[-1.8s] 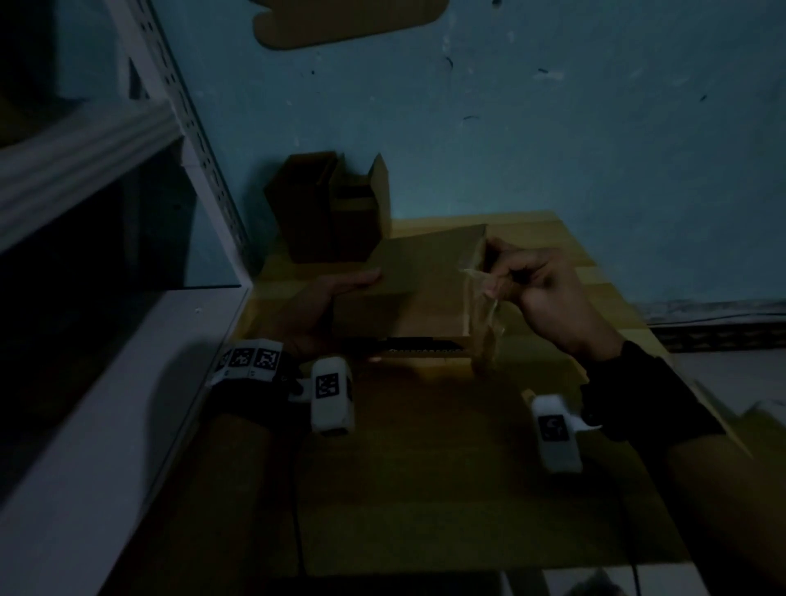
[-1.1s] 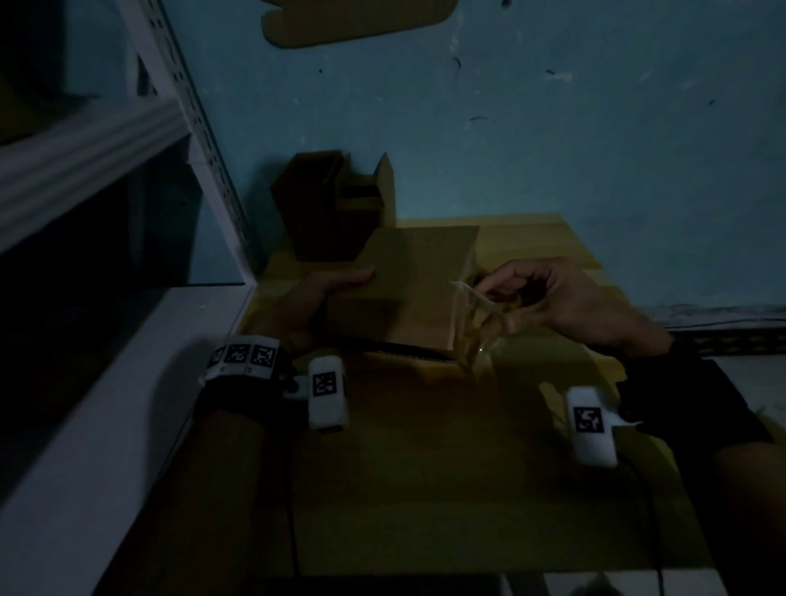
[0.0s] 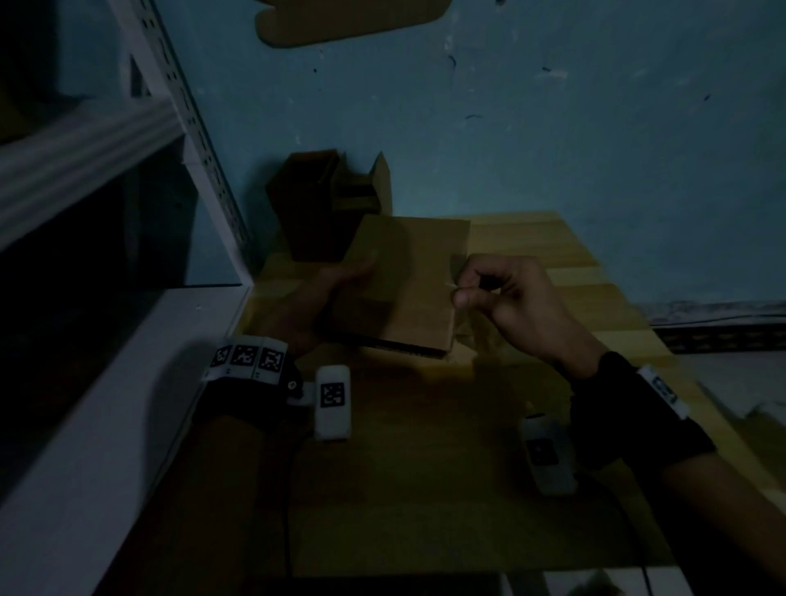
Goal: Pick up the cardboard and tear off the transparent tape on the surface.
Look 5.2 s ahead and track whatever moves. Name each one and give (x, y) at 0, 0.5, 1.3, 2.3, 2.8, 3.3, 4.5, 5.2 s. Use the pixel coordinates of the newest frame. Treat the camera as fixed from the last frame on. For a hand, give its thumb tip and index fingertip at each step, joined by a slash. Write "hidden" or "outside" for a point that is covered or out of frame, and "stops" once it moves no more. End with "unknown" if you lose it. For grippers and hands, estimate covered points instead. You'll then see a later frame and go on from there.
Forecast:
brown cardboard box: (400, 285) (403, 300) (393, 288) (384, 248) (391, 262) (394, 264) (401, 246) (409, 250)
strip of transparent tape: (467, 317) (479, 312) (464, 305) (485, 269) (488, 276) (471, 324) (509, 299) (516, 281)
left hand: (380, 262)/(387, 274) (383, 283)/(385, 294) (380, 278)/(375, 281) (361, 246)/(365, 249) (368, 256)/(380, 257) (368, 257)/(386, 257) (363, 241)/(386, 240) (371, 244)/(392, 247)
right hand: (451, 299)/(466, 305) (480, 277)/(484, 287) (468, 260)/(480, 278) (513, 243)/(508, 249) (538, 217)/(482, 251) (463, 285)/(466, 307) (489, 277)/(494, 282) (513, 248)/(518, 275)

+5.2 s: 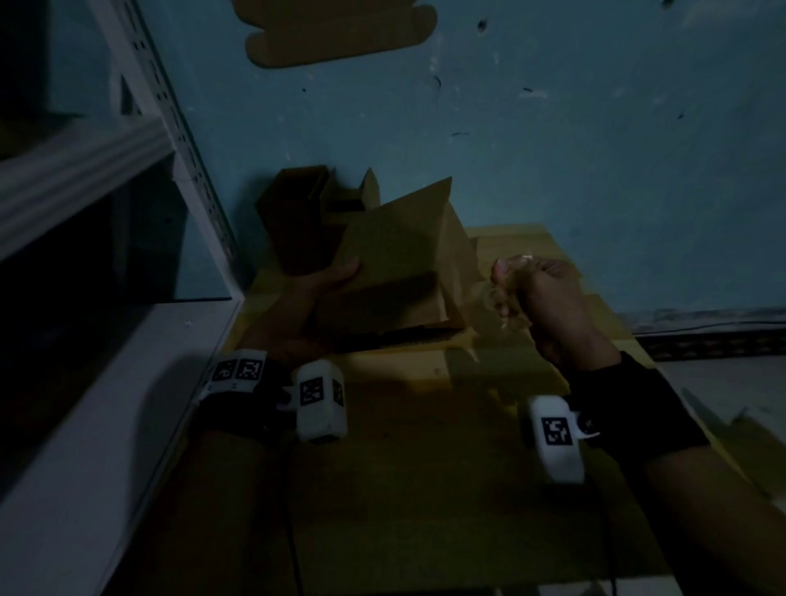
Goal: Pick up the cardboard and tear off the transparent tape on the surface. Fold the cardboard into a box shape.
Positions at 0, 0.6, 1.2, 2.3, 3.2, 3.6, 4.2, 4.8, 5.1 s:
brown cardboard box: (395, 265) (357, 259) (379, 270) (383, 270) (387, 274) (391, 276) (412, 285) (422, 263) (427, 269)
strip of transparent tape: (501, 295) (585, 262) (589, 281) (591, 332) (603, 328) stops
left hand: (359, 261)/(379, 263) (332, 257)/(314, 290) (341, 261)/(364, 269) (345, 262)/(363, 265) (353, 264)/(369, 268) (358, 266)/(375, 272) (378, 269)/(396, 282) (373, 265)/(377, 250) (400, 305)/(381, 249)
right hand: (497, 263)/(502, 290) (620, 244)/(608, 261) (622, 243)/(599, 261) (581, 341)/(581, 331) (633, 340)/(646, 342) (639, 293)/(635, 283) (472, 299)/(467, 249) (463, 300)/(476, 234) (445, 306)/(479, 235)

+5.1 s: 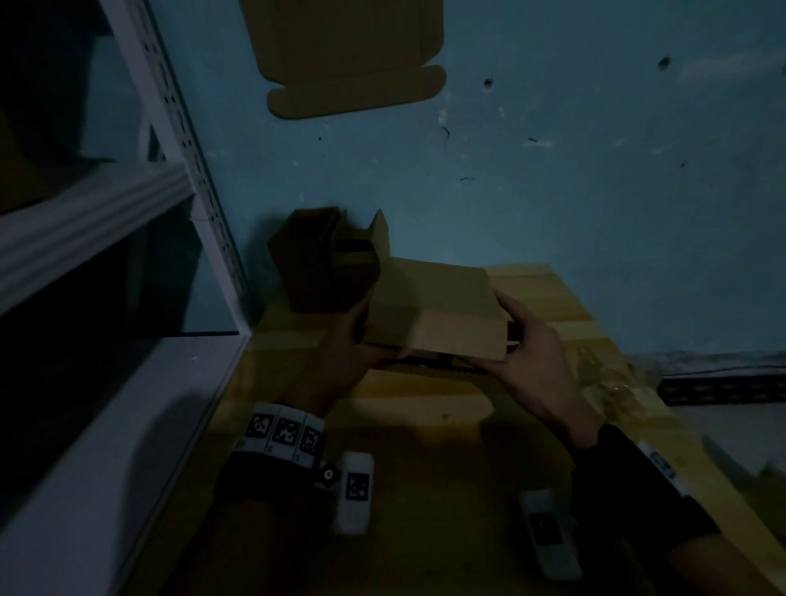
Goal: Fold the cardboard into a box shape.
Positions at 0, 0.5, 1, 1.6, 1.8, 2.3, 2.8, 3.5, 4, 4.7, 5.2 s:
brown cardboard box: (436, 313) (438, 327) (449, 337) (434, 340) (434, 340) (434, 314) (434, 306) (432, 315) (430, 333) (445, 314) (419, 312)
left hand: (408, 350)/(390, 292) (418, 355)/(393, 300) (414, 373)/(411, 350) (367, 353)/(377, 348) (364, 349)/(369, 353) (357, 275)/(381, 289) (403, 351)/(377, 296) (407, 312)/(384, 282) (385, 361)/(390, 285) (413, 384)/(387, 287) (369, 297)/(378, 285)
right hand: (455, 354)/(488, 280) (448, 364)/(489, 297) (472, 360)/(483, 301) (507, 339)/(480, 324) (512, 331)/(512, 350) (519, 300)/(487, 295) (503, 317)/(489, 289) (464, 341)/(491, 282) (471, 342)/(490, 291) (513, 301)/(511, 279) (470, 319)/(481, 281)

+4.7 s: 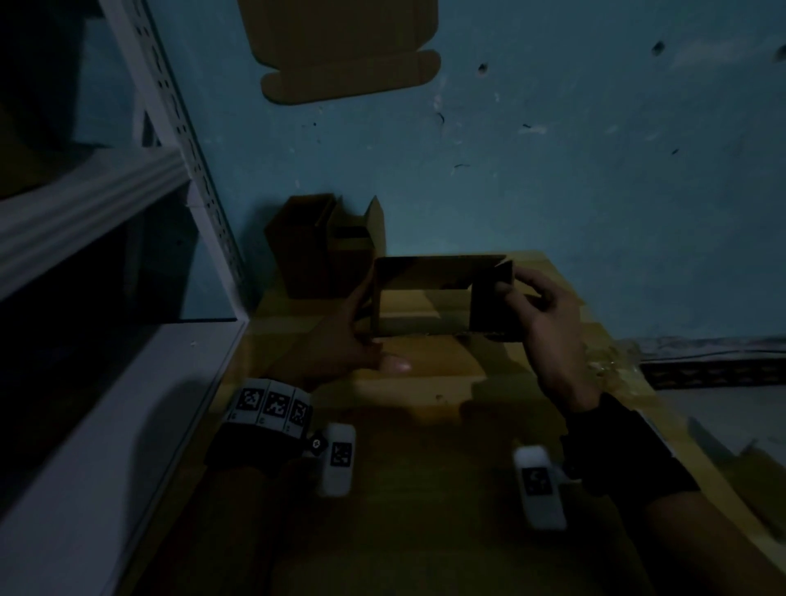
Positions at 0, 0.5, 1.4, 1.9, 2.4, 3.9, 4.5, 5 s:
brown cardboard box: (437, 297) (413, 295) (441, 321) (431, 315) (450, 287) (431, 310) (445, 311) (449, 311)
left hand: (407, 364)/(381, 271) (364, 281)/(373, 269) (406, 320)/(404, 294) (390, 301)/(388, 287) (411, 326)/(410, 277) (443, 362)/(434, 311) (441, 360)/(421, 280) (422, 328)/(408, 290)
right hand: (503, 284)/(501, 263) (461, 301)/(473, 266) (468, 292)/(500, 270) (468, 296)/(498, 279) (432, 336)/(451, 281) (440, 331)/(459, 272) (456, 352)/(480, 255) (464, 311)/(522, 258)

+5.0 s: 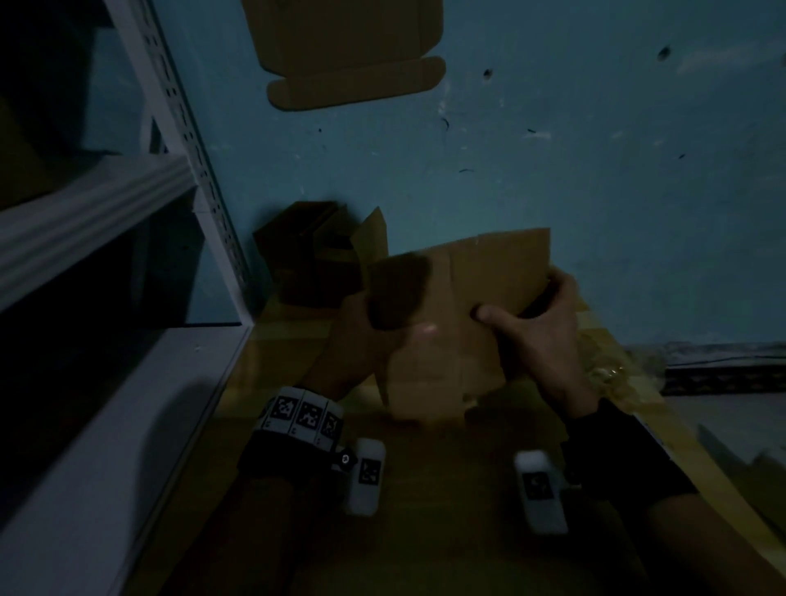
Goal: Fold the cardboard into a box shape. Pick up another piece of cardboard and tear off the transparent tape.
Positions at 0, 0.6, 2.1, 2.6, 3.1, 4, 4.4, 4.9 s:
brown cardboard box: (454, 317) (431, 318) hidden (511, 284) stops
brown cardboard box: (349, 258) (349, 258) (349, 258) (349, 258) (349, 258) (324, 259) (355, 275) (444, 344)
left hand: (427, 333)/(413, 295) (411, 302)/(361, 277) (330, 299)/(321, 305) (321, 292)/(312, 297) (321, 296)/(313, 295) (260, 299)/(270, 301) (283, 299)/(296, 302) (351, 326)/(350, 333)
right hand: (470, 317)/(528, 263) (488, 303)/(489, 311) unknown

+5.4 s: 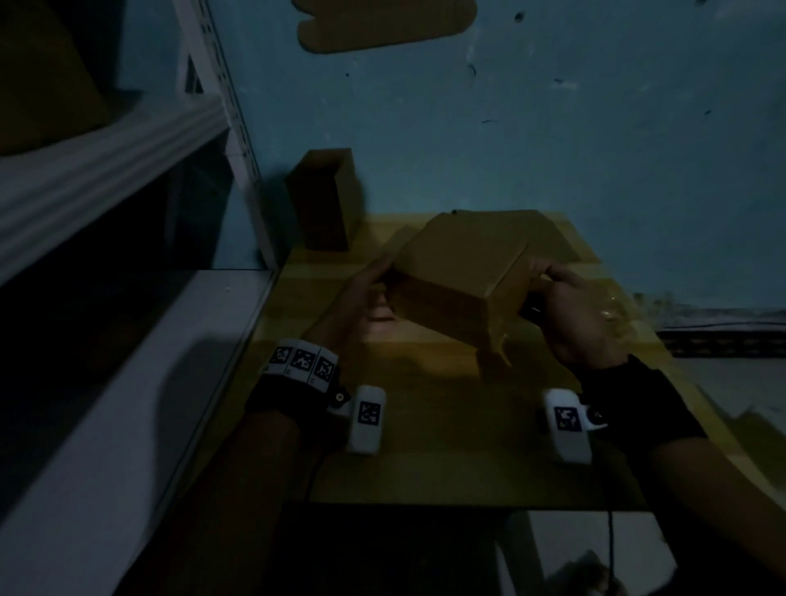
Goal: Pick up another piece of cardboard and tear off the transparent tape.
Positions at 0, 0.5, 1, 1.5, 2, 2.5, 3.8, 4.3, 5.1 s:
brown cardboard box: (459, 280) (450, 265) (432, 245) (426, 235) (432, 237) (432, 243) (416, 217) (428, 218) (433, 233)
left hand: (394, 254)/(406, 271) (390, 257)/(403, 252) (410, 246)/(409, 251) (402, 243)/(390, 235) (407, 244)/(380, 237) (410, 245)/(373, 234) (395, 217)/(377, 223) (403, 237)/(378, 220) (406, 252)/(376, 224)
right hand: (527, 286)/(511, 276) (497, 261)/(506, 243) (475, 263)/(495, 242) (461, 284)/(478, 295) (467, 286)/(476, 297) (464, 292)/(472, 308) (488, 261)/(470, 293) (472, 271)/(464, 299) (483, 278)/(487, 289)

